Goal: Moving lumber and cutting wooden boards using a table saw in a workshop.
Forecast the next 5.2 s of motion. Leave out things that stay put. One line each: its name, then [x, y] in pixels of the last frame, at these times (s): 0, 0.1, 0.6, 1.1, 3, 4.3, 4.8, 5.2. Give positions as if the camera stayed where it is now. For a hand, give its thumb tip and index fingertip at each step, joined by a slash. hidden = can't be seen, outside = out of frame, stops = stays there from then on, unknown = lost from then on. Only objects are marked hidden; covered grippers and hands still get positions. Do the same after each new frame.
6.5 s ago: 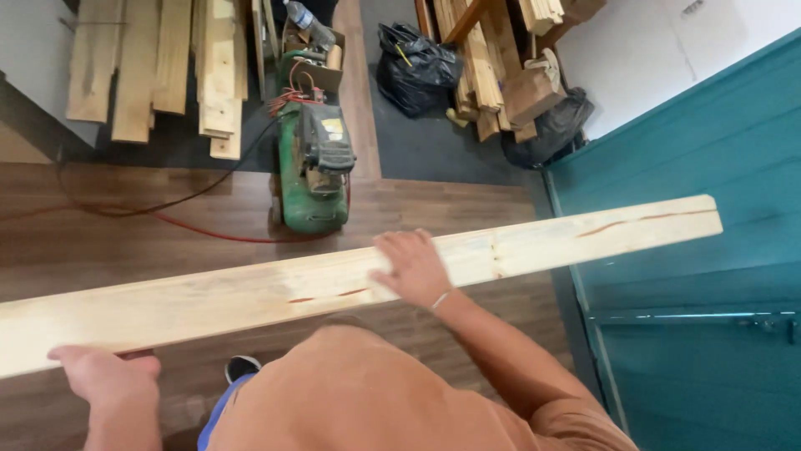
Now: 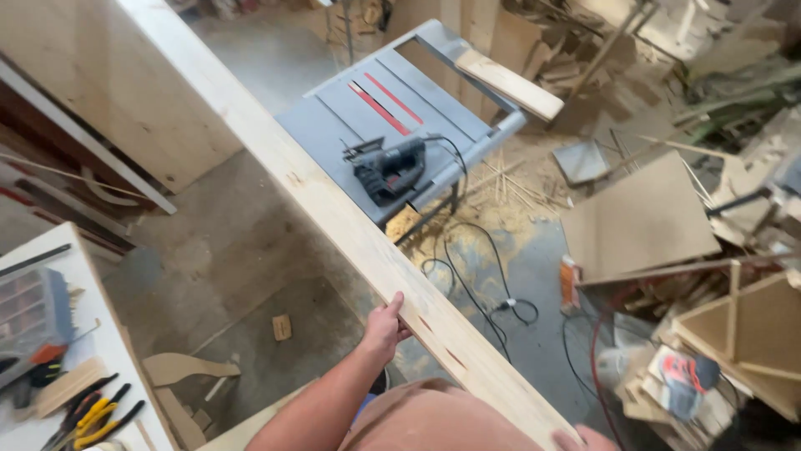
long pine board: [369, 251] [373, 252] [468, 308] [552, 368] [346, 211] [333, 197] [347, 154] [339, 99]
left hand: [400, 295]/[404, 303] [422, 315]/[427, 324] [457, 317]/[469, 315] [514, 324]/[521, 309] [339, 228]/[356, 232] [448, 233]/[470, 235] [396, 196]/[427, 214] [331, 122]/[354, 110]
right hand: [554, 429]/[568, 449] [557, 427]/[573, 448] outside/[608, 426] outside unknown

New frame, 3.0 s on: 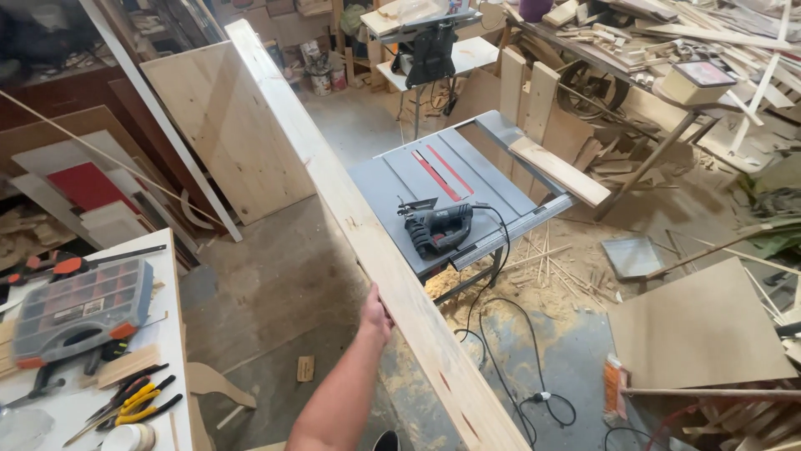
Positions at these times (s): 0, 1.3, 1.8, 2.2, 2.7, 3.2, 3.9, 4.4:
long pine board: [386, 266] [377, 246] [396, 212] [398, 168] [477, 164] [651, 316] outside hidden
left hand: [376, 280]/[391, 287] [475, 297]/[496, 303] [432, 255]/[457, 276] [388, 183]/[408, 178] [451, 162]/[463, 157] [744, 332]/[717, 303] unknown

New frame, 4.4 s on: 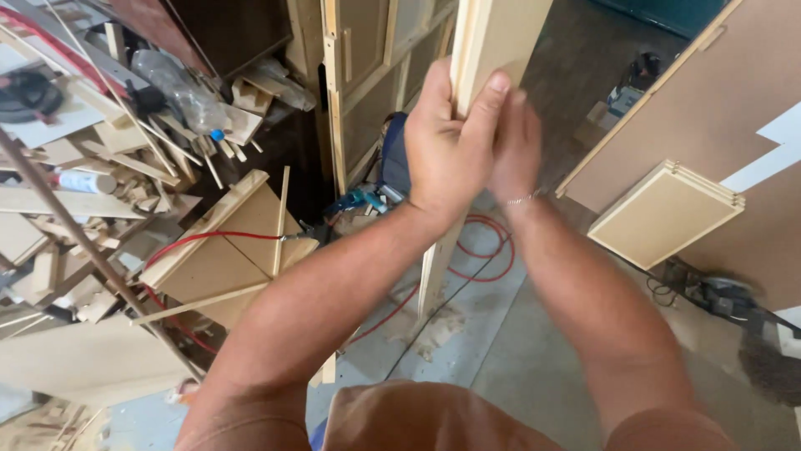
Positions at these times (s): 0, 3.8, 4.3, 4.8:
left hand: [499, 81]/[483, 77] outside unknown

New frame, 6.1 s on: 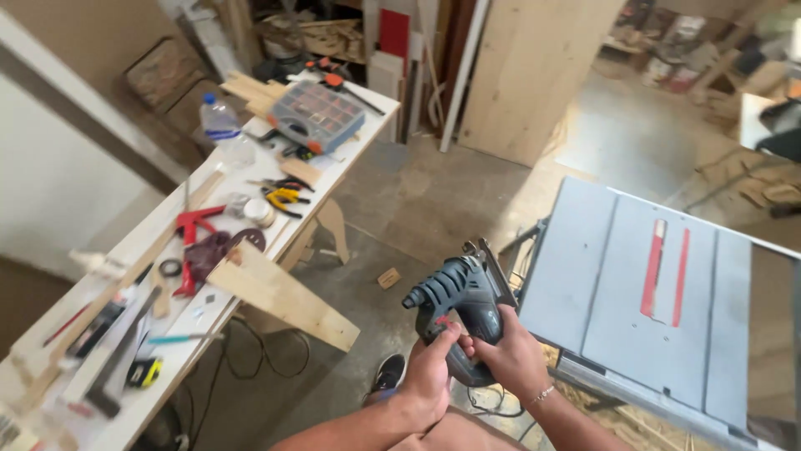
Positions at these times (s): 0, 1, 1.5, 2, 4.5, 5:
dark teal jigsaw: [461, 313] hidden hidden outside outside outside
black power cord: [491, 403] outside outside outside outside outside
right hand: [467, 340]/[494, 316] outside outside outside outside outside

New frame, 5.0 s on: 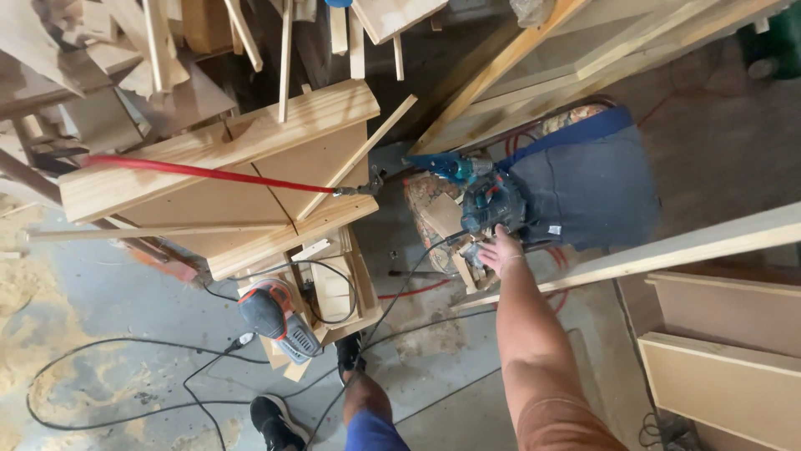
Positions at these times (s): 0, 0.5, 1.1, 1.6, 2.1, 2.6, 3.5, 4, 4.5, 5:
black power cord: [363, 345] [296, 408] [270, 450] [281, 419] [293, 419] [401, 311] [311, 420] outside [288, 427] outside
right hand: [499, 221]/[493, 239] outside outside outside outside unknown

